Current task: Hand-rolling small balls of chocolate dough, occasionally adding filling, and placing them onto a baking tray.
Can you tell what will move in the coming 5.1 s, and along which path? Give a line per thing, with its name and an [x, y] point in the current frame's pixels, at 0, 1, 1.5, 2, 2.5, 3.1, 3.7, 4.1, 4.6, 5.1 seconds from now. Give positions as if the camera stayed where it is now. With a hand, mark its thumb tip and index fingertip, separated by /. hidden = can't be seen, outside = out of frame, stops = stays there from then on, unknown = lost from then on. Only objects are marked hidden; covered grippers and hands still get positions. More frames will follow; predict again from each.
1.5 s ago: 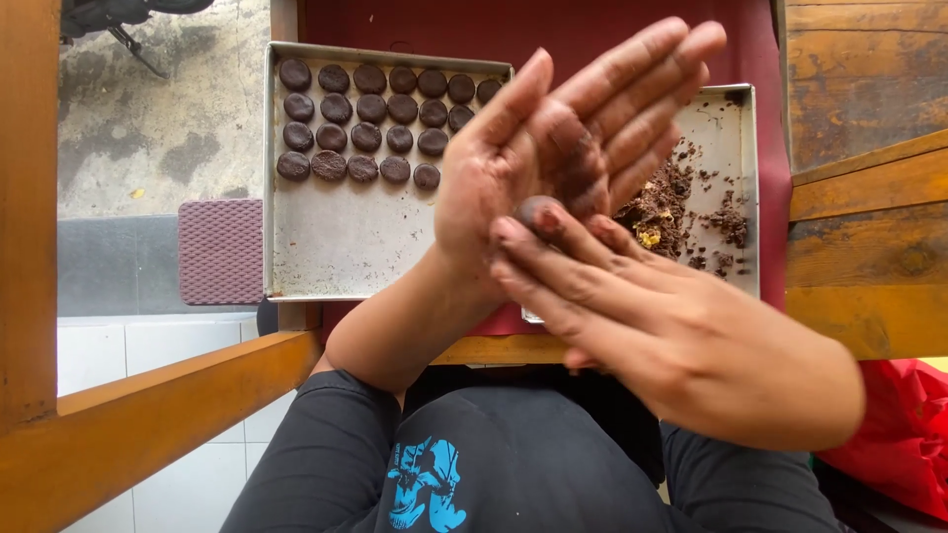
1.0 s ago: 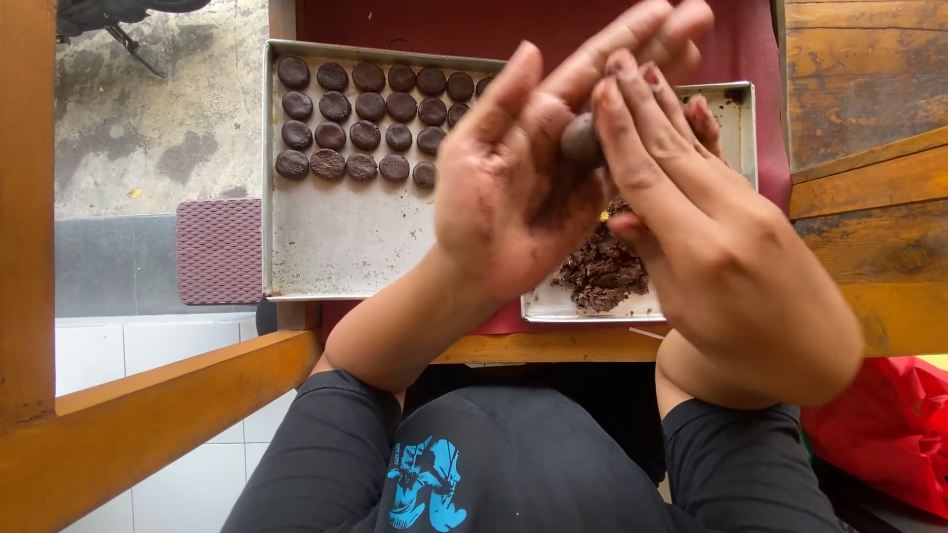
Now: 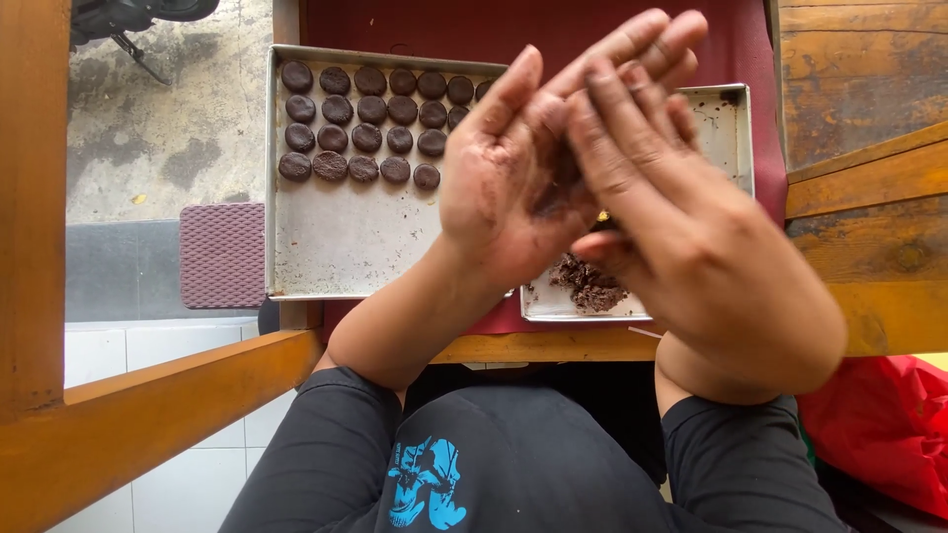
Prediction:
left hand: [533, 49]/[654, 18] [558, 59]/[675, 41] [579, 73]/[697, 63] [592, 84]/[696, 70] [563, 58]/[680, 40] [541, 45]/[666, 6] [536, 29]/outside [528, 31]/[673, 1] [519, 33]/outside [511, 39]/outside
right hand: [565, 263]/[560, 133] [557, 270]/[554, 148] [610, 292]/[558, 205] [621, 262]/[586, 164] [612, 297]/[556, 216] [586, 316]/[557, 163] [600, 314]/[546, 145] [599, 327]/[554, 142] [569, 308]/[526, 155] [567, 341]/[533, 165]

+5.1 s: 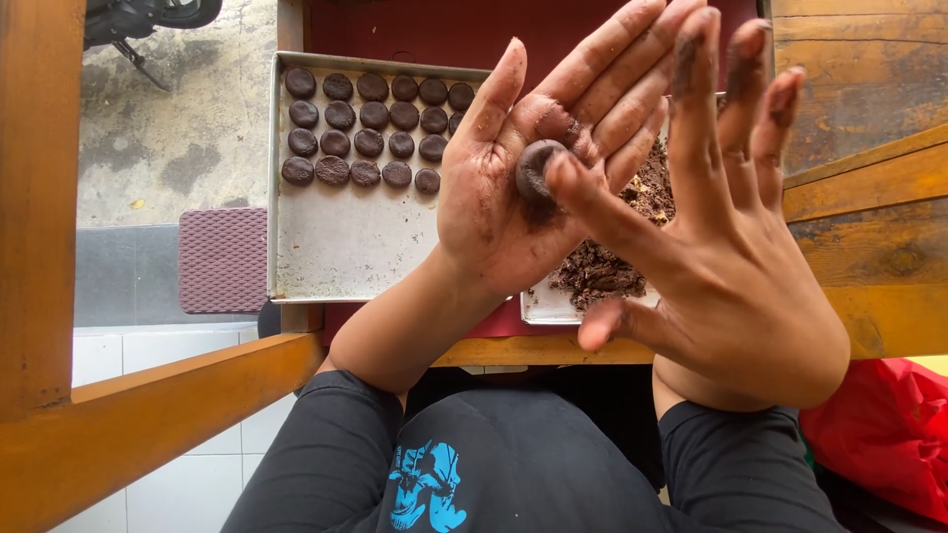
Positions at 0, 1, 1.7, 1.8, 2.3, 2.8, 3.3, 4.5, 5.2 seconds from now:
smooth chocolate dough ball: [541, 170] [557, 200] [517, 189] [514, 190] [520, 196] [519, 185] [517, 196] stops
left hand: [517, 46]/[654, 7] [522, 41]/[667, 5] [491, 39]/outside [496, 40]/outside [504, 45]/outside [489, 39]/outside [485, 39]/outside [478, 36]/outside [492, 41]/outside
right hand: [570, 339]/[537, 168] [566, 217]/[564, 166] [546, 336]/[506, 176] [544, 333]/[495, 184] [560, 348]/[503, 182] [541, 342]/[493, 187] [556, 319]/[511, 147] [553, 336]/[521, 171] [548, 294]/[542, 164]

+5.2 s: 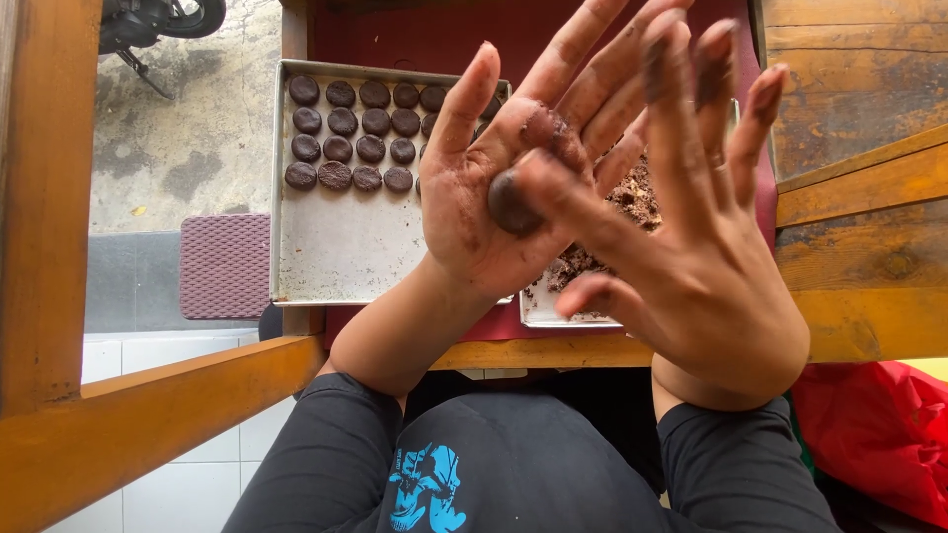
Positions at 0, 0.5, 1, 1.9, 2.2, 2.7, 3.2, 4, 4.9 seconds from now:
smooth chocolate dough ball: [515, 201] [520, 239] [472, 193] [486, 234] stops
left hand: [487, 51]/outside [495, 52]/[628, 2] [120, 107]/outside [186, 150]/outside [238, 176]/[282, 2] [428, 224]/[486, 141] [499, 175]/[515, 127] [498, 178]/[517, 136] [486, 189]/[505, 147]
right hand: [543, 296]/[536, 169] [534, 234]/[527, 224] [457, 203]/[448, 185] [509, 236]/[502, 215] [604, 218]/[597, 188] [629, 304]/[576, 280] [606, 316]/[587, 306] [609, 306]/[590, 309] [661, 248]/[654, 224]

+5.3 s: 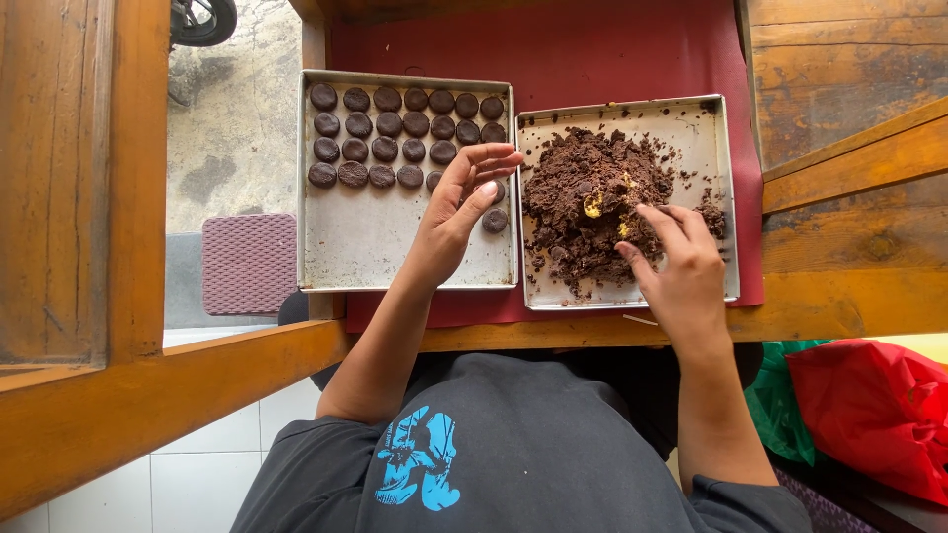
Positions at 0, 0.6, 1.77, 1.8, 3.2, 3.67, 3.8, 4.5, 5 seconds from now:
rough chocolate dough lump: hidden [656, 223] [683, 205] [686, 204] [571, 144] [567, 134] [572, 137] [617, 131] [611, 127]
left hand: [493, 184]/[510, 146] [492, 185]/[509, 148] [501, 186]/[522, 155] [501, 187]/[523, 158] [556, 38]/[632, 18] [542, 26]/[634, 7] [549, 26]/[648, 11] [550, 45]/[644, 14] [556, 55]/[653, 24]
right hand: [625, 237]/[641, 204] [654, 229]/[663, 207] [682, 198]/[687, 179] [691, 196]/[694, 178] [649, 112]/[654, 89] [662, 128]/[668, 91] [604, 153]/[587, 107] [613, 140]/[616, 114] [613, 129]/[615, 108]

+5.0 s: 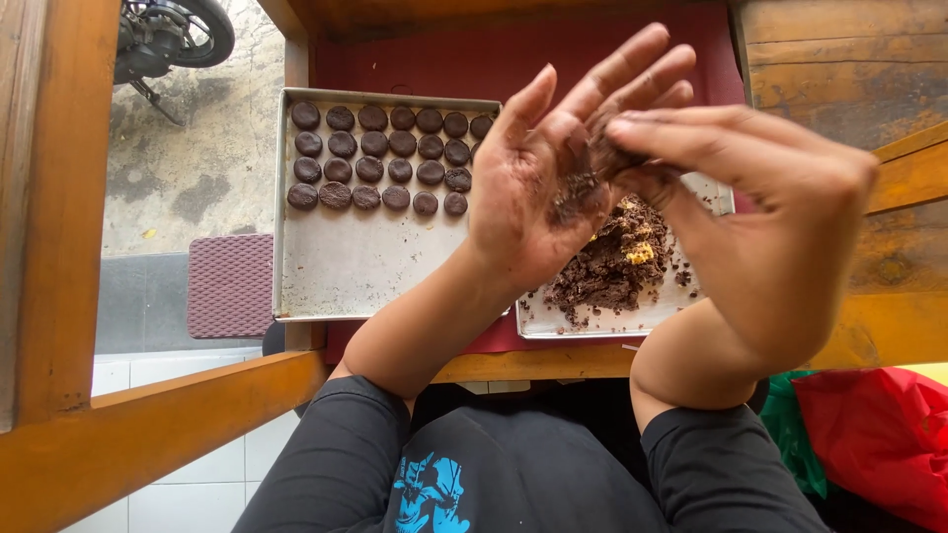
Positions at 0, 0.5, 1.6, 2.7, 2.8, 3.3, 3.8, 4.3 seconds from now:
rough chocolate dough lump: [615, 148] [572, 169] [572, 192] [570, 183] [564, 185] [570, 186] [565, 183] [594, 142]
left hand: [553, 70]/[659, 38] [528, 58]/[632, 8] [538, 77]/[634, 9] [581, 67]/[674, 43] [579, 65]/[669, 41] [561, 69]/[653, 36] [531, 67]/[638, 20] [538, 73]/[632, 27]
right hand: [617, 150]/[619, 127] [591, 166]/[575, 167] [568, 225]/[572, 159] [588, 177]/[553, 174] [583, 170]/[559, 175] [581, 200]/[567, 150] [560, 196]/[554, 150] [567, 146]/[572, 116]

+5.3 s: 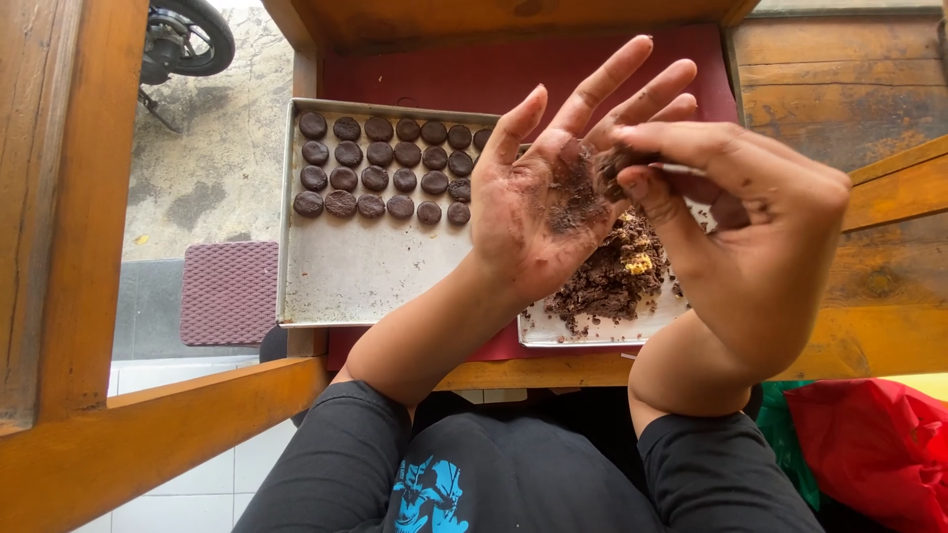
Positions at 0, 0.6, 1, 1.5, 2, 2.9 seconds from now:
rough chocolate dough lump: [622, 167] [564, 203] [569, 227] [564, 190] [572, 186] [630, 173]
left hand: [548, 91]/[647, 43] [547, 88]/[645, 48] [534, 90]/[626, 50] [544, 97]/[638, 48] [543, 94]/[633, 55] [536, 90]/[629, 35]
right hand: [618, 159]/[624, 136] [575, 190]/[557, 173] [564, 244]/[575, 209] [572, 171]/[566, 155] [571, 176]/[580, 159] [607, 185]/[640, 150]

